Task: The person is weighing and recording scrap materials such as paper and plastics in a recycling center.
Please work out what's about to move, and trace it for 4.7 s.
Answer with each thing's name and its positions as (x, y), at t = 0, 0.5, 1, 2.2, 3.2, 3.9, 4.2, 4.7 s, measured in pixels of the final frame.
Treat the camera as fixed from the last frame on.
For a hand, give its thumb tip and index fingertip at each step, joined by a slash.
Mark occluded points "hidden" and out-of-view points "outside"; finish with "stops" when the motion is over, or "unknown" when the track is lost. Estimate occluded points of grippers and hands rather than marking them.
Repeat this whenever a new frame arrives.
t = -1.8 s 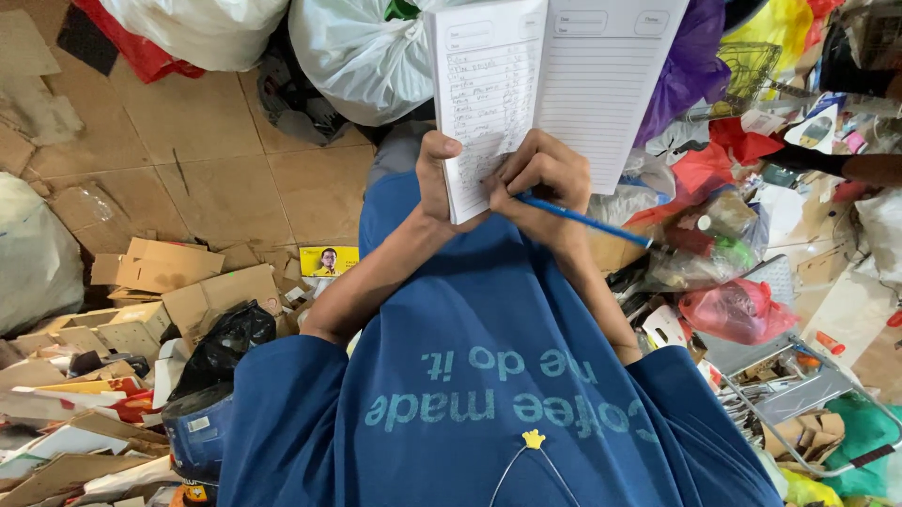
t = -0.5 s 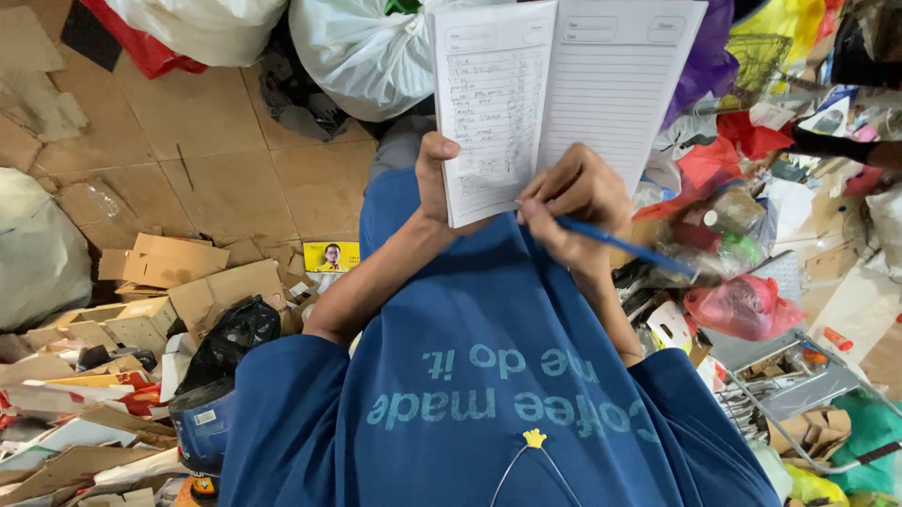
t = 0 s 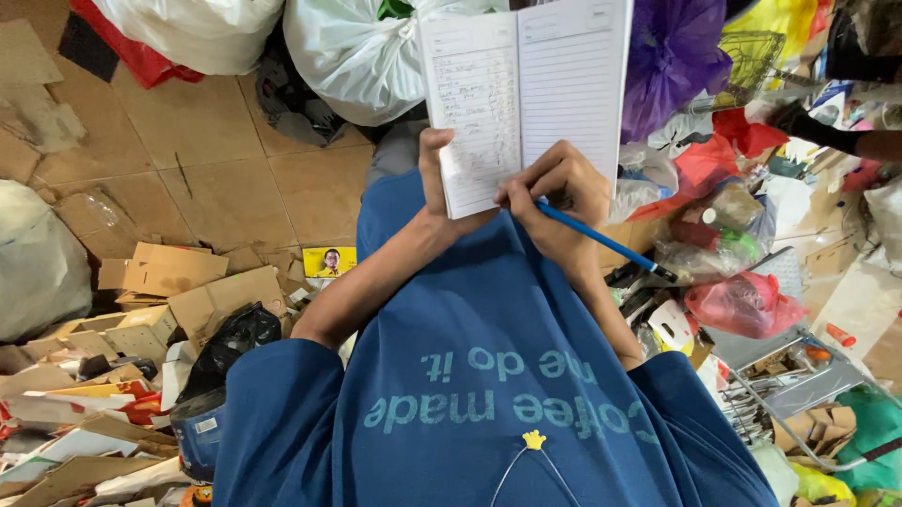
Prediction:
small lined notebook: (519, 106) (492, 94) (488, 104) (496, 103) (509, 100) (497, 83) (498, 74) (480, 74)
blue pencil: (595, 235) (579, 214) (581, 225) (583, 220) (594, 232) (583, 193) (583, 183) (593, 172)
left hand: (441, 134)/(507, 115) (426, 133)/(480, 109) (418, 153)/(468, 113) (423, 148)/(473, 109) (429, 138)/(486, 112) (424, 115)/(482, 80) (426, 111)/(482, 71) (405, 108)/(467, 67)
right hand: (514, 176)/(541, 196) (494, 164)/(521, 178) (493, 180)/(523, 194) (497, 170)/(525, 185) (518, 170)/(544, 188) (505, 139)/(531, 157) (505, 135)/(529, 153) (505, 126)/(524, 144)

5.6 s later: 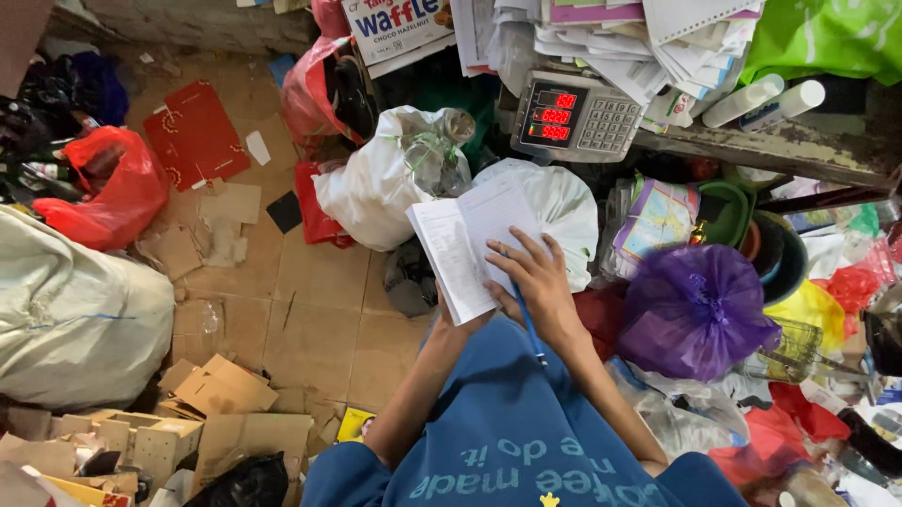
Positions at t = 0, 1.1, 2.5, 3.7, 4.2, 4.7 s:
small lined notebook: (472, 246) (492, 257) (465, 250) (491, 250) (531, 260) (627, 272)
left hand: (440, 269)/(479, 252) (478, 265)/(490, 253) (429, 254)/(428, 243) (471, 265)/(466, 250) (512, 260)/(505, 247) (615, 247)/(603, 224)
right hand: (494, 283)/(491, 255) (509, 243)/(510, 212) (494, 271)/(492, 266) (516, 264)/(518, 248) (568, 266)/(575, 241) (649, 302)/(648, 289)

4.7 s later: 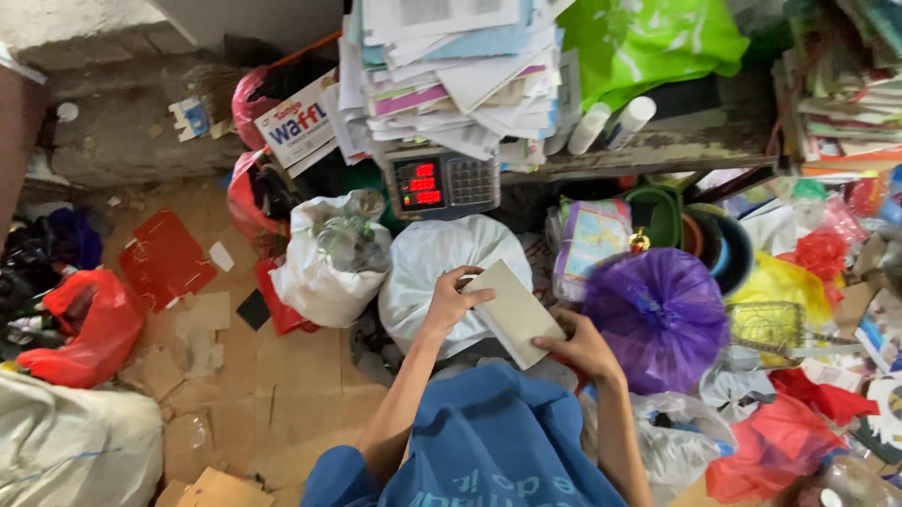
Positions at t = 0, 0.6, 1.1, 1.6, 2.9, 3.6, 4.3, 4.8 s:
small lined notebook: (513, 314) (610, 253) (738, 180) (673, 141) hidden hidden hidden (663, 167)
white tied plastic bag with green contents: (448, 268) (448, 268) (448, 268) (448, 268) (448, 268) (457, 287) (436, 357) (464, 428)
left hand: (493, 293)/(485, 273) (578, 267)/(567, 256) (603, 282)/(597, 262) (562, 292)/(557, 280) (462, 370)/(467, 352) (435, 319)/(437, 304) (385, 374)/(399, 372) (440, 456)/(452, 454)
right hand: (536, 340)/(540, 326) (598, 287)/(606, 269) (691, 220)/(706, 207) (649, 171)/(649, 173) (484, 400)/(499, 390) (482, 401)/(492, 393) (419, 391)/(419, 379) (451, 477)/(460, 468)

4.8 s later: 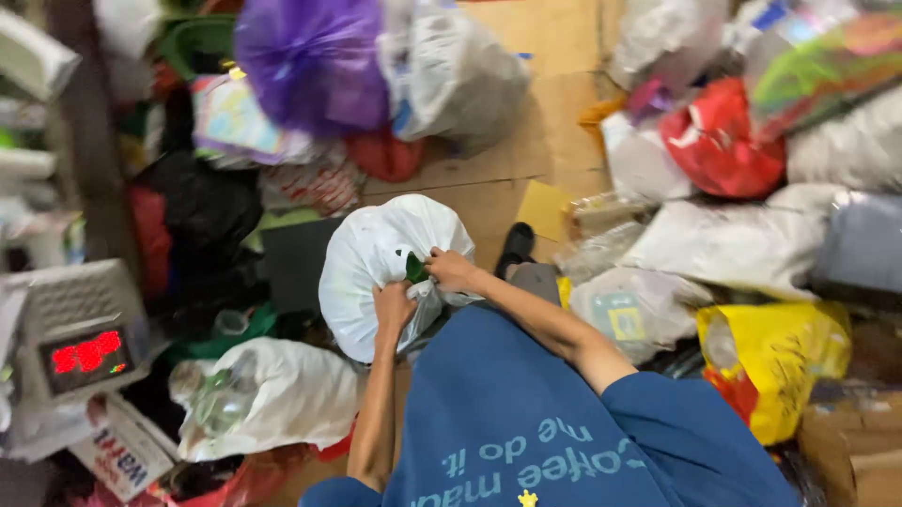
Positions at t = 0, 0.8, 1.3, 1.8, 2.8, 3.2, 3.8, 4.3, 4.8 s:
white tied plastic bag with green contents: (395, 270) (608, 213) (604, 153) outside outside outside outside outside outside
left hand: (413, 298)/(414, 284) (598, 260)/(598, 263) (597, 199)/(593, 197) (396, 9)/outside outside outside outside outside outside
right hand: (438, 283)/(432, 274) (591, 283)/(599, 268) (588, 217)/(598, 205) outside outside outside outside outside outside

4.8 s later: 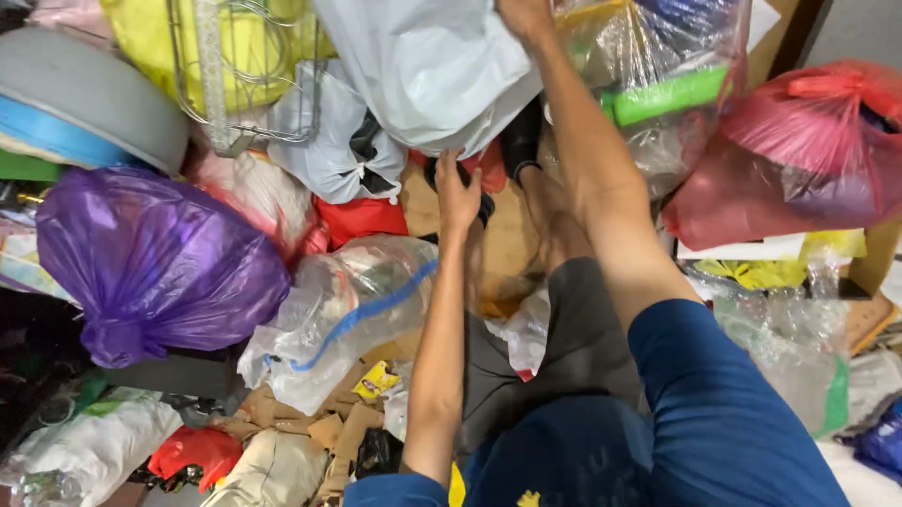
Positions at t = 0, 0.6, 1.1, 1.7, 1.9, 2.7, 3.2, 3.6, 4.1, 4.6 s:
white tied plastic bag with green contents: (430, 68) (512, 74) (203, 188) outside stops
translucent red bag of plastic items: (796, 155) (796, 155) (796, 155) (796, 155) (796, 155) (788, 133) (901, 288) outside outside outside
left hand: (478, 167)/(460, 145) (480, 220)/(456, 205) (277, 343)/(254, 334) (495, 270)/(443, 234) (597, 293)/(600, 247) (843, 73)/(822, 60) (877, 280)/(872, 281) outside outside (868, 389)/(897, 379)
right hand: (502, 9)/outside (454, 200)/(457, 166) (132, 476)/(57, 437) (548, 290)/(552, 266) (618, 316)/(625, 302) (558, 347)/(557, 339) (638, 300)/(648, 295) (670, 299)/(677, 292) (734, 380)/(732, 374) (776, 355)/(747, 353)

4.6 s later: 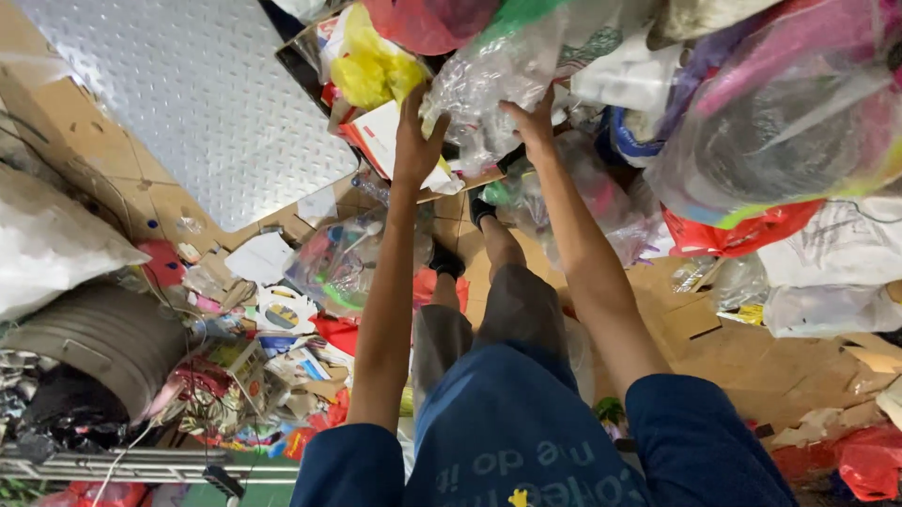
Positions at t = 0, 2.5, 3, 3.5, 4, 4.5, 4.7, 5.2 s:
clear bag of mixed plastic containers: (345, 263) (404, 275) (409, 280) (421, 280) (419, 278) (427, 273) (430, 269) (440, 253)
clear printed bag with green band: (514, 68) (575, 82) stops
left hand: (446, 119)/(423, 87) (450, 289)/(418, 277) (449, 299)/(419, 279) (403, 326)/(384, 331) (395, 338)/(371, 331) (443, 327)/(420, 306) (468, 308)/(446, 283) (488, 279)/(470, 260)

